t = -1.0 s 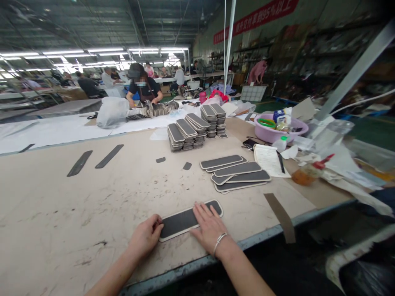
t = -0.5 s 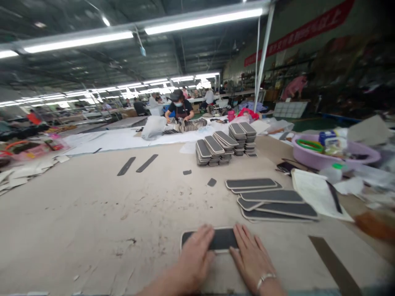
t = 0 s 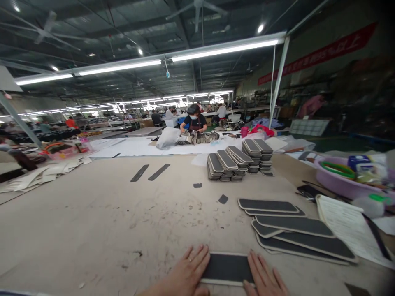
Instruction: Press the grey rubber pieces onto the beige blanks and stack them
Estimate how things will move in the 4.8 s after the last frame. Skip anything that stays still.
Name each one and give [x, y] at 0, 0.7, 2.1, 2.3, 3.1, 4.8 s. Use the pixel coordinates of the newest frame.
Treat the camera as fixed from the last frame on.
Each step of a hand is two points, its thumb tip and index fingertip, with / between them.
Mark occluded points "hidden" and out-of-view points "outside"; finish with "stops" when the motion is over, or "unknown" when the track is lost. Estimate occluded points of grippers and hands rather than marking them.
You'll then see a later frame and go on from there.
grey rubber piece on beige blank: [227, 269] [220, 262] [271, 204] [287, 221] stops
left hand: [207, 287]/[213, 255] [200, 285]/[207, 254] [262, 198]/[255, 206] [271, 196]/[263, 200] [242, 277]/[243, 260] [238, 273]/[237, 256]
right hand: [244, 279]/[247, 255] [224, 285]/[228, 254] [282, 289]/[272, 273] [279, 288]/[272, 274] [279, 288]/[271, 277] unknown

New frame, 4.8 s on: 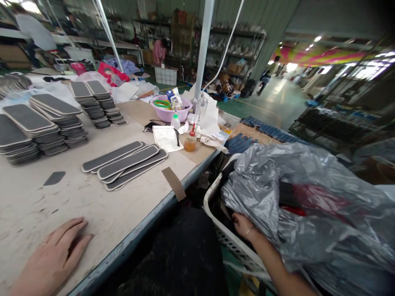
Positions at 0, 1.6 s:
left hand: [87, 238]/[86, 225] [79, 242]/[83, 227]

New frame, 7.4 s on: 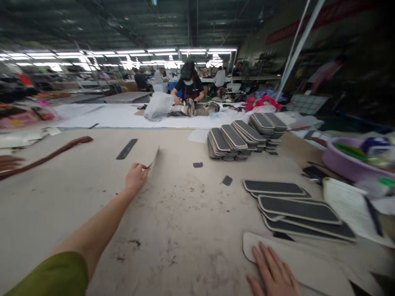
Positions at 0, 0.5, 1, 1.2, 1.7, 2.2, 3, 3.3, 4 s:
grey rubber strip: [154, 160] [188, 212] [202, 239] [199, 240] [190, 252] [197, 291] [216, 287] [224, 276] [225, 273]
beige blank: [293, 261] [283, 261] [290, 281] [298, 287] outside outside outside outside outside
left hand: [147, 170]/[146, 170] [159, 231]/[155, 226] [149, 256]/[145, 244] [150, 260]/[145, 248] [136, 285]/[125, 274] outside/[131, 275] [175, 271]/[170, 263] [192, 256]/[183, 255] [187, 258]/[182, 252]
right hand: [251, 278]/[254, 251] [278, 276]/[279, 243] [281, 283]/[275, 252] [279, 288]/[276, 249] outside/[249, 271] [281, 278]/[250, 259] outside [272, 292]/[274, 289] [267, 286]/[274, 289]

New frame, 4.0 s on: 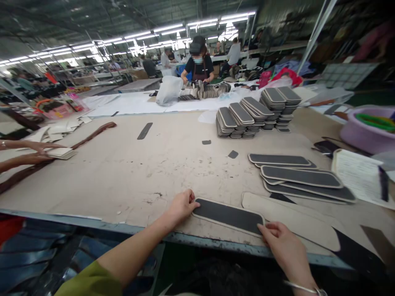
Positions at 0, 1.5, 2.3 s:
left hand: [198, 205]/[194, 201] [199, 205]/[196, 204] [212, 217]/[212, 203]
right hand: [261, 225]/[267, 229] [227, 232]/[229, 211] [239, 238]/[245, 214]

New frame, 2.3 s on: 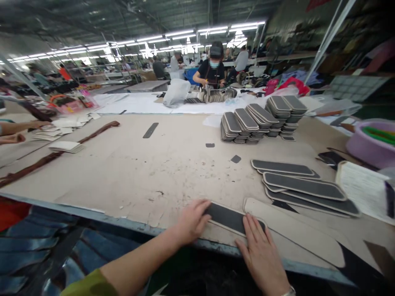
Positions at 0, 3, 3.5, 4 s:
grey rubber strip: [231, 220] [280, 173] stops
beige blank: [231, 220] [280, 174] stops
left hand: [211, 219]/[213, 205] [151, 143]/[145, 141] [153, 137]/[148, 139] [156, 138]/[155, 140]

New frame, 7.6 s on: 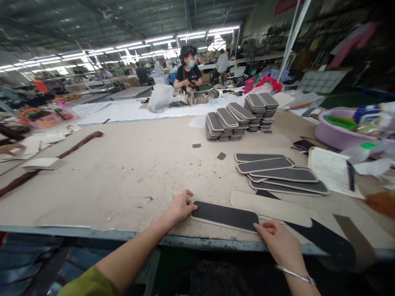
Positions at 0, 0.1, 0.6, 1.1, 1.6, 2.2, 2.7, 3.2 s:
left hand: [194, 206]/[192, 197] [195, 207]/[192, 197] [194, 207]/[193, 196] [194, 206]/[193, 196] [194, 207]/[192, 196] [194, 205]/[193, 197] [192, 204]/[194, 190] [222, 237]/[221, 208]
right hand: [255, 223]/[263, 228] [255, 223]/[263, 228] [256, 223]/[263, 228] [256, 223]/[261, 228] [255, 223]/[261, 228] [230, 224]/[237, 207] [238, 231]/[243, 210] [237, 234]/[242, 212]

